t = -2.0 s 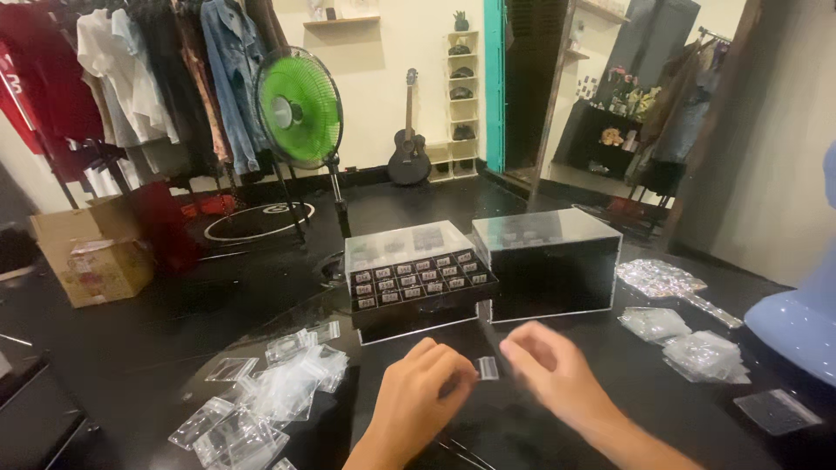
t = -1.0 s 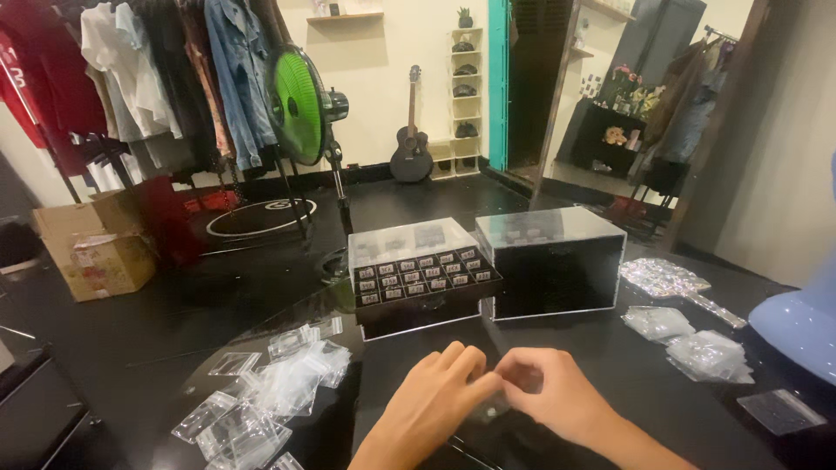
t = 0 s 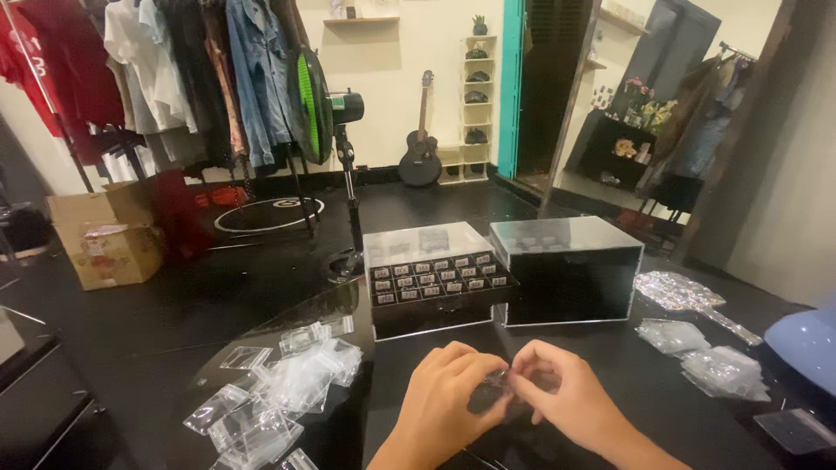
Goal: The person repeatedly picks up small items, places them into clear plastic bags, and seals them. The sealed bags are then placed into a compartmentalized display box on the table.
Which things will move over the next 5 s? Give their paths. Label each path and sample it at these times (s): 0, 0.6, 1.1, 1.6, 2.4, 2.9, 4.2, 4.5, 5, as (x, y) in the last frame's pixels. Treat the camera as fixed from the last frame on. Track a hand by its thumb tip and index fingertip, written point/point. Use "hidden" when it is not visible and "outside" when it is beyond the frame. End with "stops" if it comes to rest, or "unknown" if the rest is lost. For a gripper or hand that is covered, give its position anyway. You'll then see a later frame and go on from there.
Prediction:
small clear plastic zip bag: (495, 389) (488, 375) (480, 371) (471, 358) (493, 395) (492, 382) (585, 329) (715, 338) (720, 363)
left hand: (506, 395)/(502, 372) (497, 390)/(488, 362) (488, 386)/(483, 362) (487, 371)/(467, 344) (488, 374)/(489, 379) (480, 362)/(480, 369) (477, 359)/(485, 348) (481, 374)/(487, 366) (479, 381)/(486, 378)
right hand: (507, 378)/(515, 385) (451, 277)/(452, 281) (451, 271)/(454, 276) (486, 336)/(491, 344) (497, 375)/(500, 381) (500, 364)/(503, 372) (581, 302)/(591, 324) (708, 332)/(724, 349) (724, 356)/(730, 342)

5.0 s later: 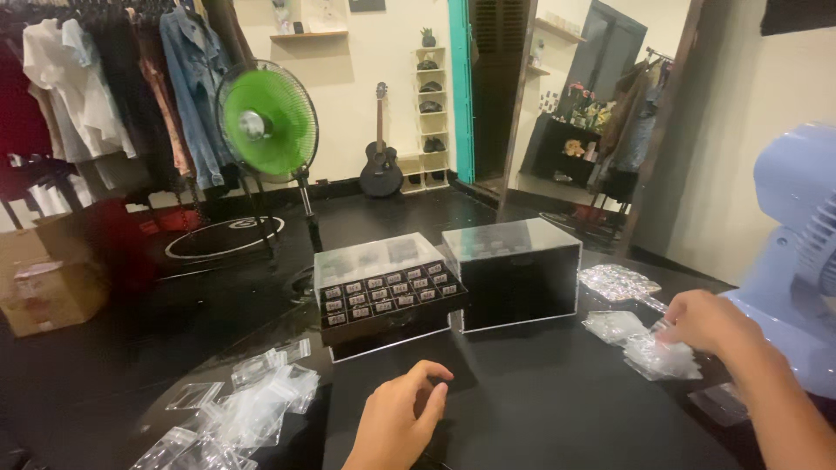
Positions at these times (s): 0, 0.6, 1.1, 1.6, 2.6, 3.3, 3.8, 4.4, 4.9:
small clear plastic zip bag: hidden hidden (235, 409) (445, 390) (451, 420) (452, 413) (450, 414) (446, 414) (447, 406)
left hand: (440, 389)/(448, 385) (277, 406)/(254, 393) (255, 400)/(260, 394) (428, 391)/(443, 397) (433, 390)/(456, 403) (440, 393)/(454, 399) (443, 390)/(450, 398) (467, 411)/(463, 397) (458, 408)/(448, 397)
right hand: (664, 338)/(669, 324) (510, 378)/(522, 383) (469, 399)/(476, 403) (462, 380)/(453, 397) (462, 398)/(461, 409) (460, 392)/(470, 408) (457, 397)/(454, 405) (461, 393)/(464, 402) (472, 402)/(473, 402)

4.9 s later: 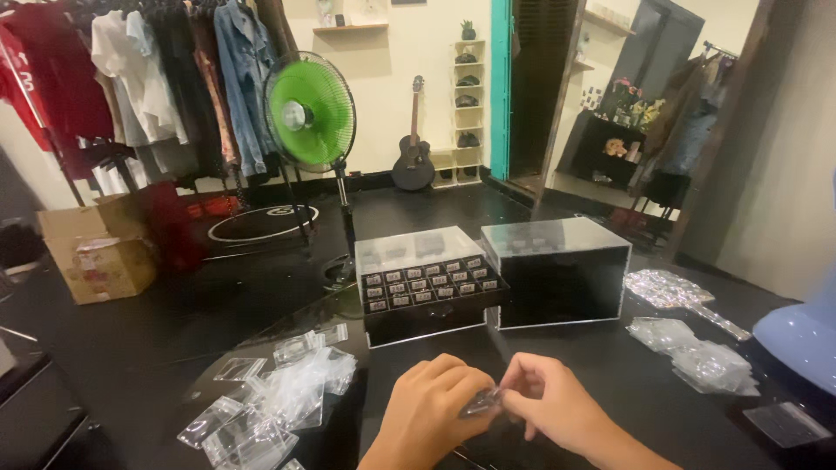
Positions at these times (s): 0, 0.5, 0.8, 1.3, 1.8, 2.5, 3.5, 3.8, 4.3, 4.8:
small clear plastic zip bag: (481, 402) (469, 391) (468, 390) (462, 385) (465, 381) (477, 374) (489, 415) (482, 398) stops
left hand: (492, 405)/(483, 393) (475, 395)/(474, 373) (474, 394)/(470, 377) (473, 390)/(464, 376) (478, 389)/(469, 368) (465, 370)/(484, 340) (481, 392)/(477, 394) (475, 376)/(473, 382) (473, 373)/(474, 380) (469, 366)/(470, 379)
right hand: (506, 400)/(506, 400) (460, 286)/(461, 290) (446, 295)/(448, 296) (443, 288)/(451, 293) (464, 295)/(465, 301) (496, 373)/(494, 343) (490, 391)/(494, 397) (494, 376)/(491, 382) stops

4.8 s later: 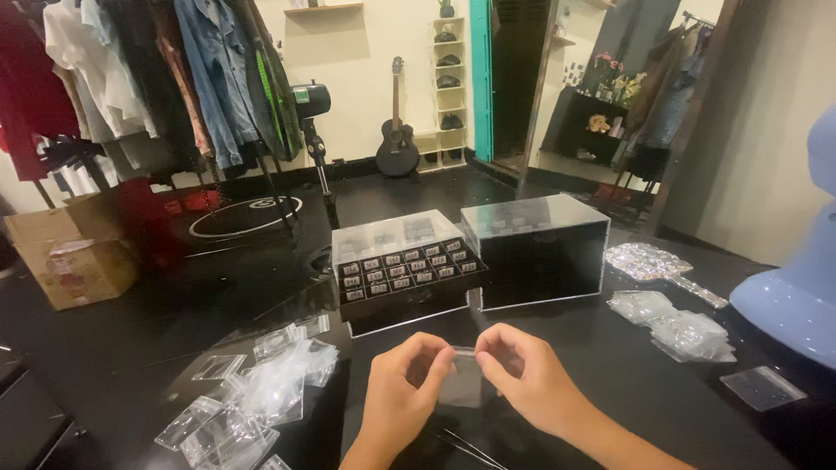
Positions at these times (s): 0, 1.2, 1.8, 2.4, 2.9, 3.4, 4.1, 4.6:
small clear plastic zip bag: (461, 379) (472, 393) (471, 401) (469, 387) (468, 388) (468, 390) (460, 394) (462, 396)
left hand: (451, 351)/(452, 365) (459, 374)/(457, 385) (463, 373)/(461, 382) (454, 362)/(463, 360) (451, 365)/(457, 372) (451, 367)/(461, 371) (463, 368)/(465, 368) (463, 369)/(468, 371)

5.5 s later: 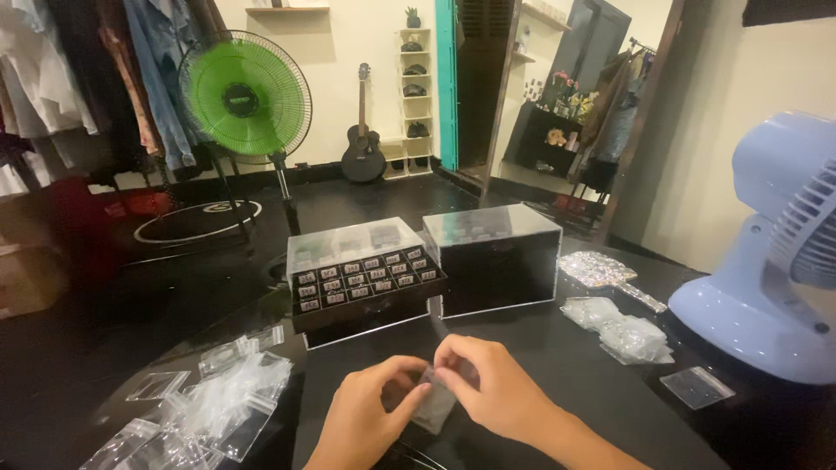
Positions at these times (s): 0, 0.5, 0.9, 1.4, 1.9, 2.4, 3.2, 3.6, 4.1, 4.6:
small clear plastic zip bag: (434, 402) (606, 309) hidden hidden hidden hidden hidden hidden hidden hidden
small clear plastic zip bag: hidden hidden hidden hidden (402, 421) (422, 390) (422, 403) (412, 391) (421, 400) (424, 401)
left hand: (426, 390)/(426, 378) (416, 395)/(425, 387) (418, 384)/(409, 393) (254, 428)/(240, 403) (413, 390)/(416, 384) (420, 379)/(426, 365) (417, 381)/(417, 380) (441, 409)/(424, 364) (449, 413)/(440, 375) (444, 409)/(439, 372)
right hand: (440, 371)/(441, 381) (596, 284)/(601, 290) (589, 285)/(593, 278) (462, 406)/(489, 410) (415, 387)/(413, 389) (431, 371)/(433, 383) (429, 385)/(425, 383) (431, 387)/(432, 392) (441, 395)/(424, 396) (433, 395)/(444, 397)

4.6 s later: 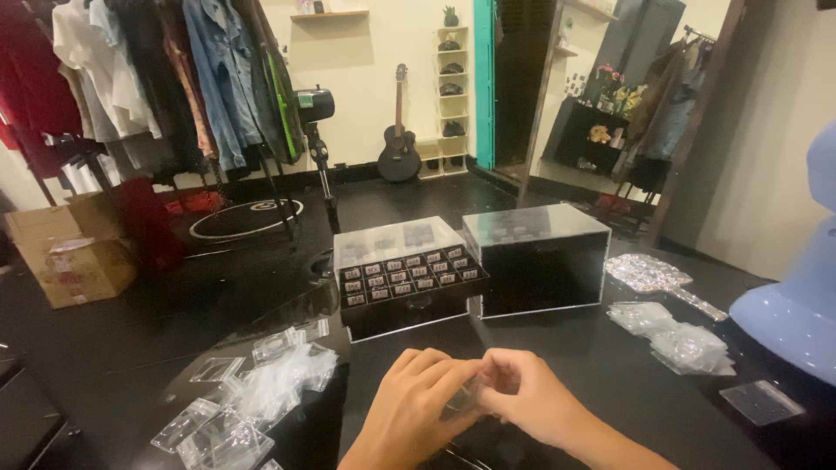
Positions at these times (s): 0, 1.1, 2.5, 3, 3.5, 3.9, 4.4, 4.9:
small clear plastic zip bag: (465, 397) (448, 370) (465, 396) (468, 399) (463, 392) (462, 390) (458, 384) (461, 395)
left hand: (486, 406)/(482, 369) (465, 383)/(444, 365) (454, 369)/(452, 376) (456, 378)/(453, 385) (450, 375)/(449, 380) (451, 369)/(450, 379) (448, 360)/(452, 372) (456, 373)/(447, 388)
right hand: (474, 392)/(486, 395) (428, 271)/(427, 274) (476, 371)/(470, 376) (459, 378)/(468, 384) (465, 369)/(467, 380) (469, 364)/(470, 375) (469, 364)/(471, 375) (469, 376)/(476, 382)

